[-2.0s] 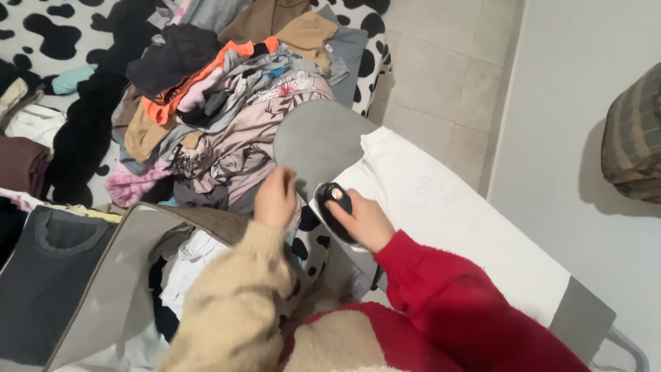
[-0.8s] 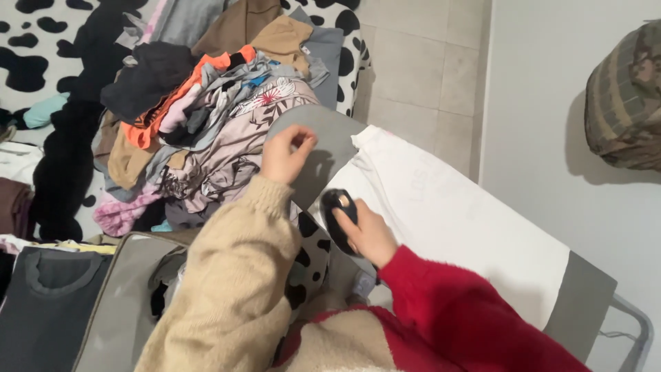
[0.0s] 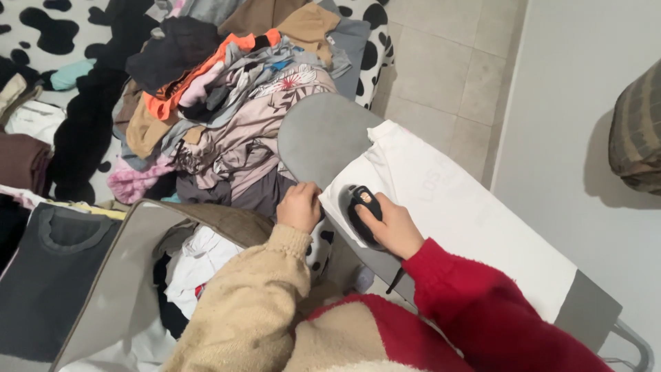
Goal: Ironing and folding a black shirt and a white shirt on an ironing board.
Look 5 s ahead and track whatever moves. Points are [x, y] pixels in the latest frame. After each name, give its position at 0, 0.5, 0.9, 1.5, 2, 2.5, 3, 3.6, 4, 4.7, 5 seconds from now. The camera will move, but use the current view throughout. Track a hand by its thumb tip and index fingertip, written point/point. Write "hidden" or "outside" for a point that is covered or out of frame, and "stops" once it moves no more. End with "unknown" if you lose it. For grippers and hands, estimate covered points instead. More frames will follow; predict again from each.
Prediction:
black clothes iron: [362, 213] [348, 180] [352, 183] [343, 173] [345, 177] [350, 188] [356, 233] [339, 230] [510, 304] [607, 348] [610, 348]
white T-shirt: [449, 212] [441, 212] [439, 206] [430, 192] [428, 190] [438, 200] [444, 228] [444, 228] [444, 228] [439, 235] [430, 236]
left hand: [318, 200]/[320, 196] [302, 205]/[299, 205] [355, 241]/[355, 247] [359, 240]/[345, 224] [366, 238]/[364, 238] [372, 249]/[366, 246] [327, 250]/[326, 250] [299, 171]/[294, 166] [343, 170]/[339, 151] [335, 169]/[324, 160] [336, 183]/[324, 177]
right hand: [361, 209]/[371, 214] [340, 170]/[356, 163] [346, 172]/[357, 177] [336, 161]/[348, 164] [336, 166]/[349, 171] [341, 177]/[350, 181] [354, 228]/[364, 231] [335, 239]/[349, 225] [519, 302]/[527, 300] [645, 343]/outside [507, 331]/[532, 355]

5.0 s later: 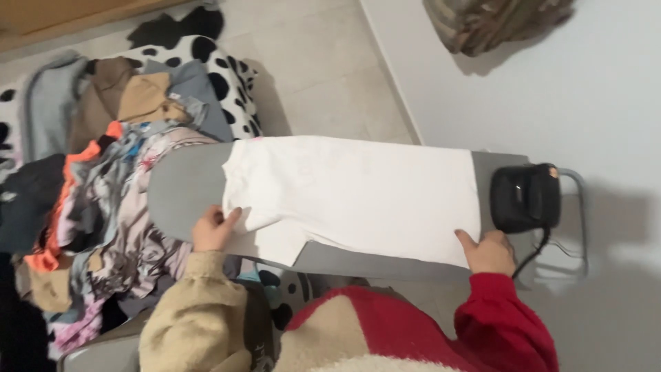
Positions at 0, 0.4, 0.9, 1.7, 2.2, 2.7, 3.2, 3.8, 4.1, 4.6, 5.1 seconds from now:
black clothes iron: [525, 197] [525, 197] [525, 197] [542, 251] [300, 235] [275, 213] [261, 231] [287, 169] [268, 139] [299, 184] [268, 153]
white T-shirt: [351, 198] [353, 202] [358, 205] [361, 211] [361, 192] [360, 188] [358, 184] [351, 176] [317, 206] [360, 177] [345, 171]
left hand: [237, 210]/[227, 212] [232, 217]/[219, 218] [235, 262]/[224, 261] [229, 246]/[222, 248] [248, 250]/[245, 252] [247, 255]/[243, 257] [245, 255]/[240, 256] [237, 233]/[229, 239] stops
right hand: [459, 234]/[489, 239] [480, 238]/[502, 236] [494, 283]/[506, 280] [543, 227]/[552, 245] [296, 236]/[305, 229] [263, 211]/[283, 203] [253, 234]/[269, 223] [277, 145]/[290, 160] [246, 115]/[267, 124] [290, 160]/[299, 174] [257, 125]/[265, 138]

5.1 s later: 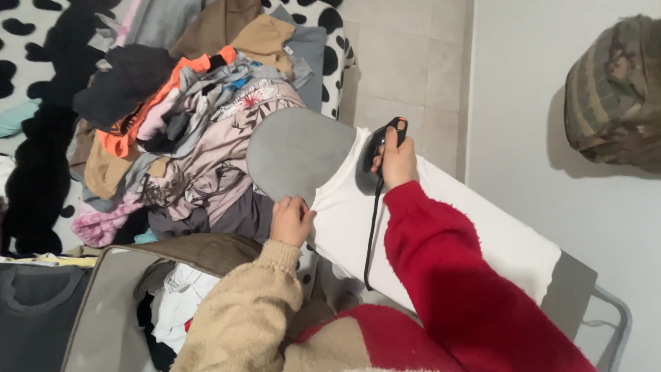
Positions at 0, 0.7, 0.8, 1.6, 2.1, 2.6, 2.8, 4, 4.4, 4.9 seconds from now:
black clothes iron: [379, 155] [360, 201] [359, 211] [420, 155] [447, 201] [452, 236] [478, 241] [567, 256] [539, 326] [581, 283]
white T-shirt: [439, 207] [433, 222] [437, 224] [418, 227] [425, 241] [419, 249] [418, 239] [415, 237] [408, 237] [407, 237]
left hand: [313, 214]/[304, 213] [311, 215]/[305, 213] [311, 216]/[305, 214] [308, 215]/[301, 213] [308, 215]/[301, 212] [306, 214]/[298, 213] [305, 214]/[297, 212] [303, 210]/[294, 208] [299, 209]/[288, 207] [300, 208]/[289, 206]
right hand: [391, 128]/[388, 142] [363, 184]/[363, 193] [361, 201]/[366, 209] [418, 134]/[423, 149] [444, 195]/[456, 194] [446, 233]/[456, 232] [475, 235]/[484, 235] [573, 236]/[568, 254] [565, 323]/[539, 334] [602, 266]/[608, 278]

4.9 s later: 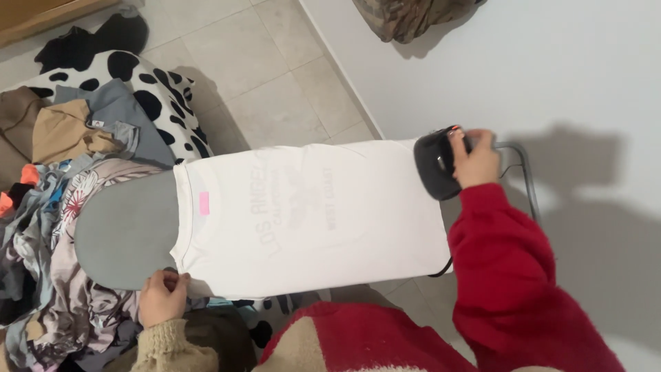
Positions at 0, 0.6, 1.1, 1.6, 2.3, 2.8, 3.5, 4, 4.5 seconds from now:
black clothes iron: [441, 163] [474, 162] [474, 162] [474, 162] [479, 184] [434, 272] [416, 193] [378, 168] [408, 207]
left hand: [186, 276]/[175, 282] [181, 262]/[166, 259] [187, 284]/[181, 281] [202, 321]/[191, 311] [183, 213]/[163, 216] [177, 198]/[172, 193] [177, 180]/[168, 184] [181, 186]/[169, 186] [187, 182]/[176, 188]
right hand: [453, 133]/[469, 136] [434, 220]/[454, 211] [451, 249]/[456, 244] [461, 284]/[463, 280] [489, 163]/[498, 178] [447, 269]/[451, 267] [425, 173]/[440, 184] [377, 168]/[396, 150] [416, 215]/[427, 195]

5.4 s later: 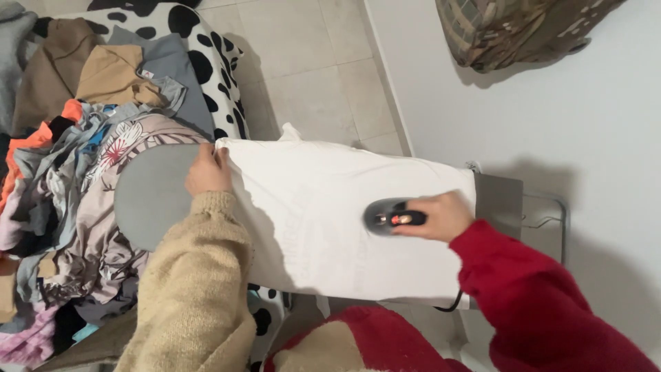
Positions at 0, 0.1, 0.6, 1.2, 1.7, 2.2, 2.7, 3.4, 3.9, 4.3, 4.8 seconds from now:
black clothes iron: [393, 217] [365, 215] [362, 180] [258, 177] [216, 184] [264, 177] [406, 239] [506, 214] [517, 220] stops
white T-shirt: [343, 222] [333, 223] [338, 224] [318, 227] [288, 234] [308, 229] [343, 215] [333, 208] [337, 213] [347, 218] [340, 218]
left hand: [223, 150]/[214, 153] [222, 150]/[214, 153] [209, 161]/[197, 163] [211, 194]/[204, 197] [202, 208]/[198, 210] [205, 209]/[198, 217] [227, 233]/[209, 228] [228, 228]/[202, 230] [229, 261]/[202, 242] [233, 271]/[215, 248] [222, 288]/[224, 273]
right hand: [396, 231]/[408, 216] [364, 229]/[377, 212] [354, 175]/[374, 174] [234, 174]/[261, 163] [187, 186]/[216, 173] [242, 161]/[268, 160] [412, 220]/[412, 234] [530, 188]/[528, 197] [449, 279]/[473, 276] [458, 280]/[464, 276] [450, 289]/[459, 281]

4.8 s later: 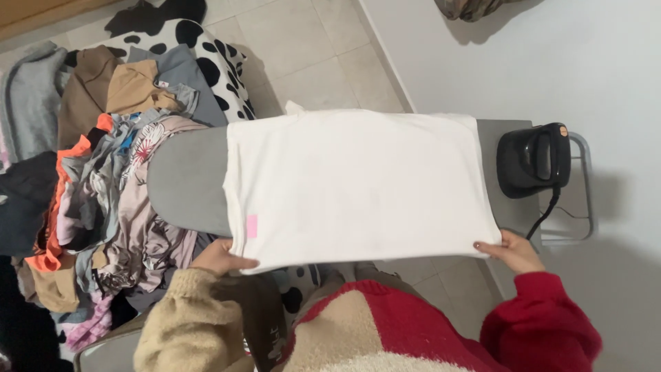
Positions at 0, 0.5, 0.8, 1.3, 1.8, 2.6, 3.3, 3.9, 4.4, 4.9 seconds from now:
black clothes iron: [533, 160] [533, 160] [527, 168] [493, 186] [468, 174] [442, 139] [462, 146] [330, 147] [440, 157] [420, 198]
white T-shirt: [356, 188] [355, 199] [355, 199] [404, 213] [388, 222] [356, 198] [358, 202] [354, 208] [356, 203] [352, 201]
left hand: [254, 264]/[254, 253] [240, 265]/[229, 270] [318, 194]/[312, 189] [448, 137]/[436, 132] [465, 145]/[465, 143] [331, 146]/[324, 145] [306, 149]/[299, 145] [289, 139]/[282, 130] [241, 163]/[225, 173] [226, 161]/[220, 163]
right hand: [476, 246]/[484, 240] [525, 231]/[539, 230] [535, 154]/[544, 158] [489, 193]/[491, 203] [467, 170]/[467, 187] [446, 119]/[441, 135] [462, 134]/[467, 144] [315, 148]/[334, 145] [444, 141]/[449, 148] [430, 183]/[429, 192]

